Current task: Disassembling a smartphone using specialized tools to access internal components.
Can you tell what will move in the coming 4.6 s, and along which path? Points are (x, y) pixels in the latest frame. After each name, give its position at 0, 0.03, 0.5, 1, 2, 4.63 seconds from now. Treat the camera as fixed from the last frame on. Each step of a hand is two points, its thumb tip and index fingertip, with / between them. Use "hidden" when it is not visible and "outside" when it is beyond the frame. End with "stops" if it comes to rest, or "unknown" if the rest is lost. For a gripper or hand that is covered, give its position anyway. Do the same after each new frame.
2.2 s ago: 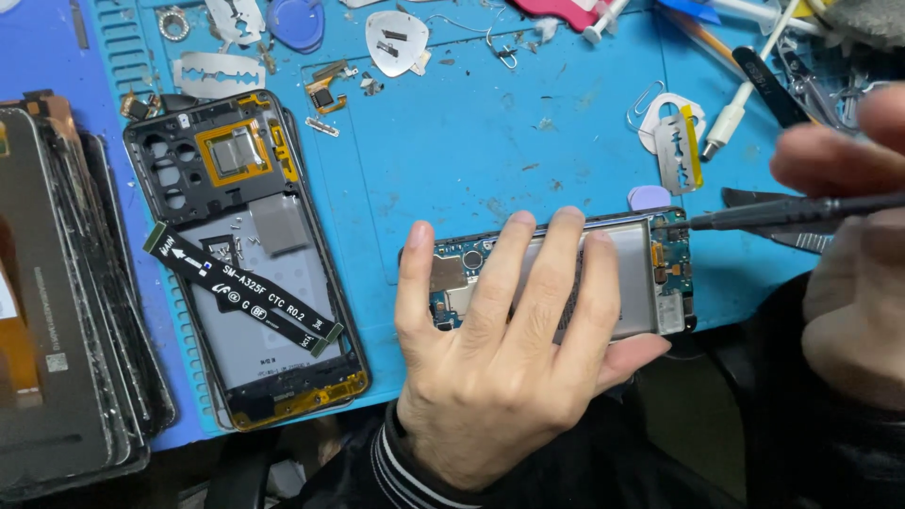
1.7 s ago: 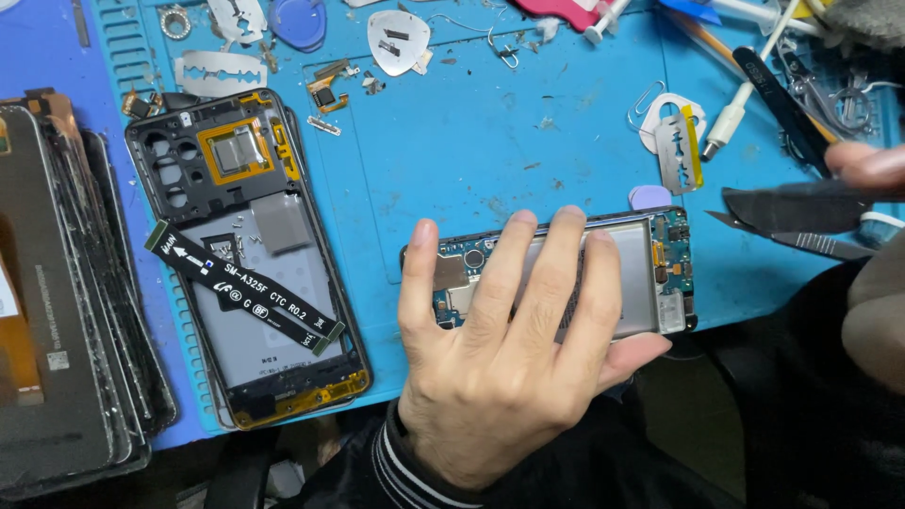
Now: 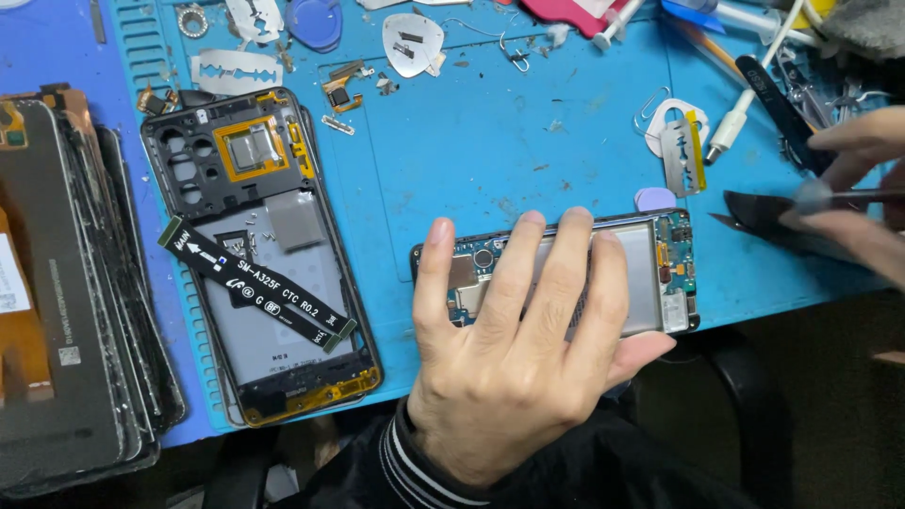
dark metal precision screwdriver: (865, 198) (847, 203) (796, 177) stops
black curved-tip tweezers: (786, 116) (786, 116) (769, 125) (769, 158) (768, 242) (889, 78)
left hand: (682, 342)/(600, 248) (685, 343)/(602, 249) (692, 347)/(603, 255) (690, 344)/(602, 252) (666, 328)/(596, 238) (710, 308)/(628, 235)
right hand: (787, 231)/(795, 148) (787, 231)/(795, 148) (786, 162)/(800, 110) outside/(838, 147) (747, 252)/(769, 223) (840, 249)/(829, 205)

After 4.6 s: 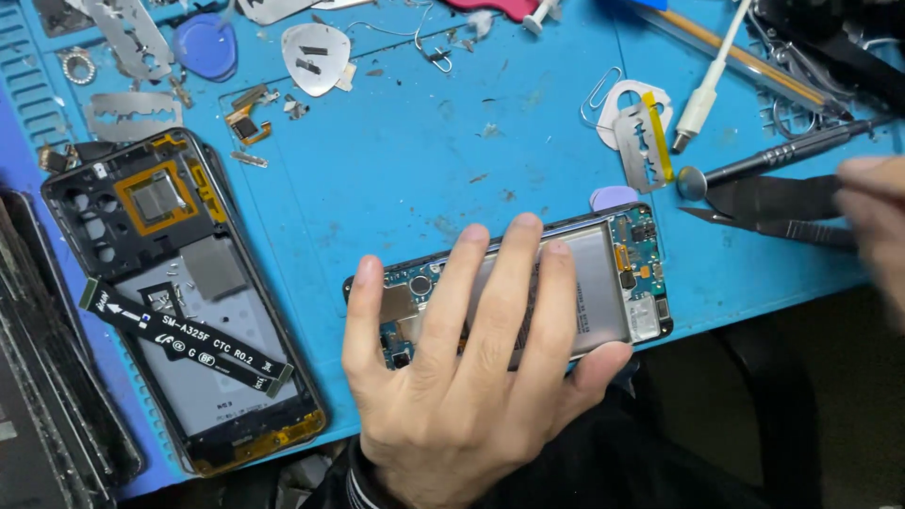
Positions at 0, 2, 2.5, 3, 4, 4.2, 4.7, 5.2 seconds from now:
left hand: (627, 352)/(558, 258) (631, 304)/(579, 238) (639, 308)/(582, 240) (635, 314)/(581, 240) (635, 355)/(583, 243) stops

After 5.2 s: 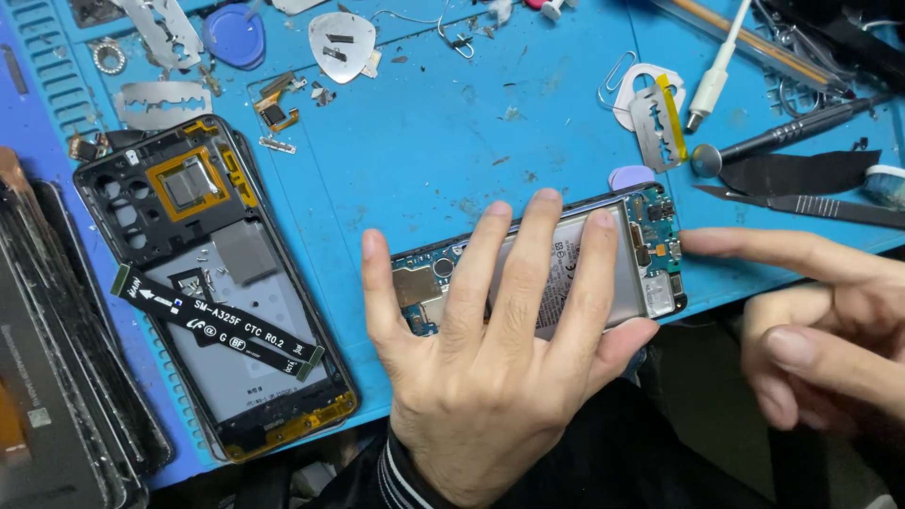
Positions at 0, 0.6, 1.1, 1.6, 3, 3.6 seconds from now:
black curved-tip tweezers: (854, 38) (854, 38) outside hidden outside (607, 412)
left hand: (667, 321)/(604, 219) (662, 327)/(600, 226) (667, 341)/(608, 259) (676, 349)/(610, 250) (627, 414)/(565, 291) (592, 436)/(561, 306)
right hand: (761, 330)/(687, 229) (842, 292)/(819, 243) outside/(902, 48) unknown

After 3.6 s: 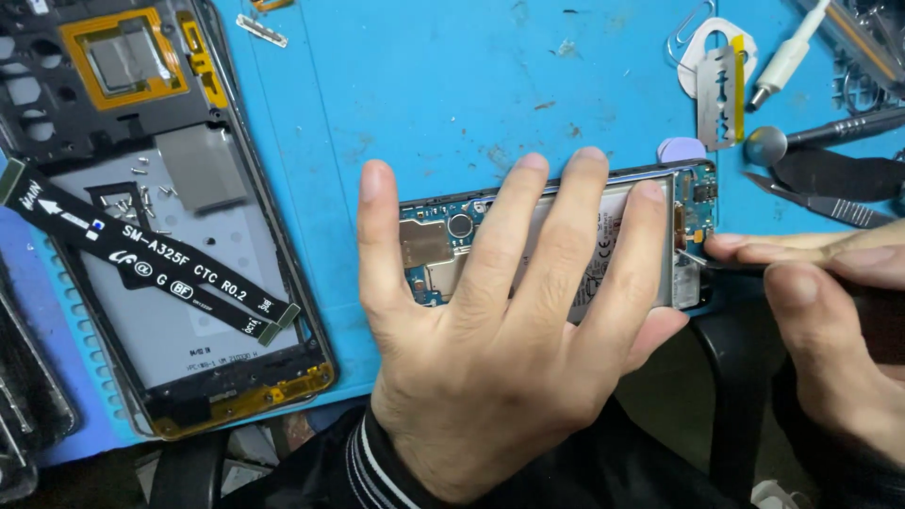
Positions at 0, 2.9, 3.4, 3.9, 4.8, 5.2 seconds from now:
black curved-tip tweezers: (799, 269) hidden (852, 321) (837, 306) (804, 331) (786, 366)

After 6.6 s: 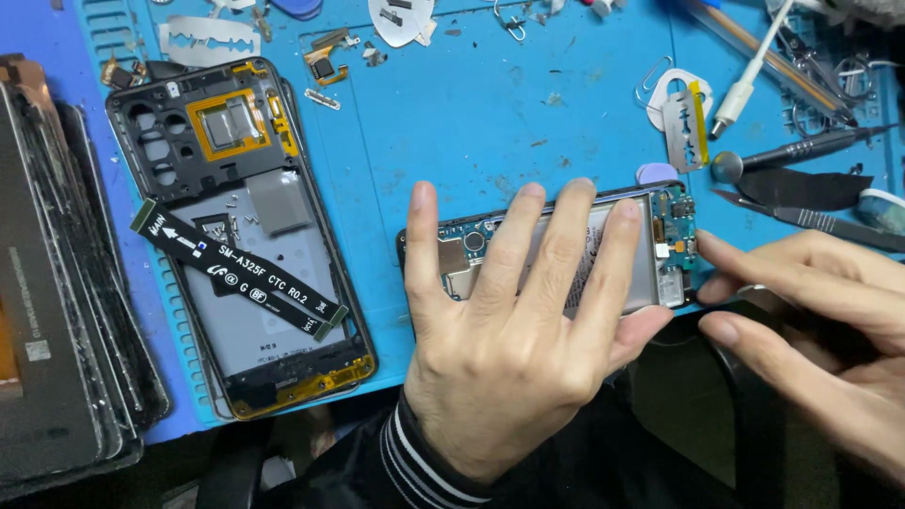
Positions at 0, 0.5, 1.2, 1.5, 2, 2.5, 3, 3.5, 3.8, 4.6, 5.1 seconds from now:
dark metal precision screwdriver: (806, 148) (806, 148) (806, 148) (806, 148) (806, 148) (806, 148) (764, 177) hidden hidden hidden hidden
black curved-tip tweezers: (813, 322) (795, 241) (804, 222) (804, 219) (806, 215) (846, 222) (825, 162) (818, 145) (799, 137) (777, 129) (779, 130)
left hand: (680, 300)/(626, 204) (682, 307)/(629, 206) (680, 300)/(626, 202) (684, 300)/(625, 203) (684, 300)/(628, 203) (689, 296)/(630, 202) (700, 303)/(633, 210) (679, 304)/(618, 208) (685, 328)/(638, 205) (672, 311)/(635, 203) (680, 310)/(640, 204)
right hand: (711, 330)/(700, 237) (688, 253)/(709, 252) (690, 250)/(713, 238) (695, 252)/(717, 216) (698, 256)/(719, 228) (731, 235)/(751, 211) (766, 197)/(751, 150) (800, 142)/(743, 143) (805, 130)/(850, 11) (774, 137)/(774, 77) (776, 139)/(769, 86)

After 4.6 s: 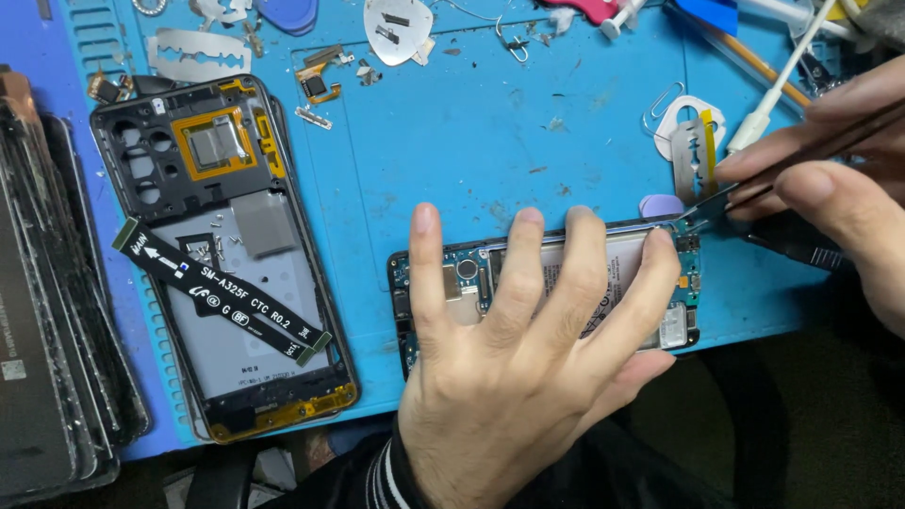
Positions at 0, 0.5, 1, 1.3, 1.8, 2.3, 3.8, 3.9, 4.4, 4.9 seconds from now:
black curved-tip tweezers: (806, 157) (808, 159) (797, 101) (780, 103) (806, 118) (901, 241) (796, 282) (794, 279) (806, 273) (888, 257)
small teal charging-port circuit board: (687, 267) (687, 267) (687, 267) (687, 267) (687, 267) (687, 267) (721, 291) (720, 288) (736, 286) (813, 279)
left hand: (689, 356)/(652, 234) (697, 354)/(657, 236) (689, 342)/(659, 236) (667, 340)/(655, 237) (665, 338)/(661, 235) (692, 351)/(639, 242) (693, 347)/(637, 257) (697, 350)/(637, 255) (708, 351)/(638, 255) (713, 356)/(642, 258)
right hand: (802, 165)/(805, 102) (804, 169)/(799, 112) (757, 129)/(753, 76) (760, 120)/(743, 75) (775, 137)/(706, 143) (837, 286)/(797, 253) (710, 292)/(740, 313) (711, 292)/(743, 308) (723, 289)/(747, 310) (798, 287)/(815, 272)

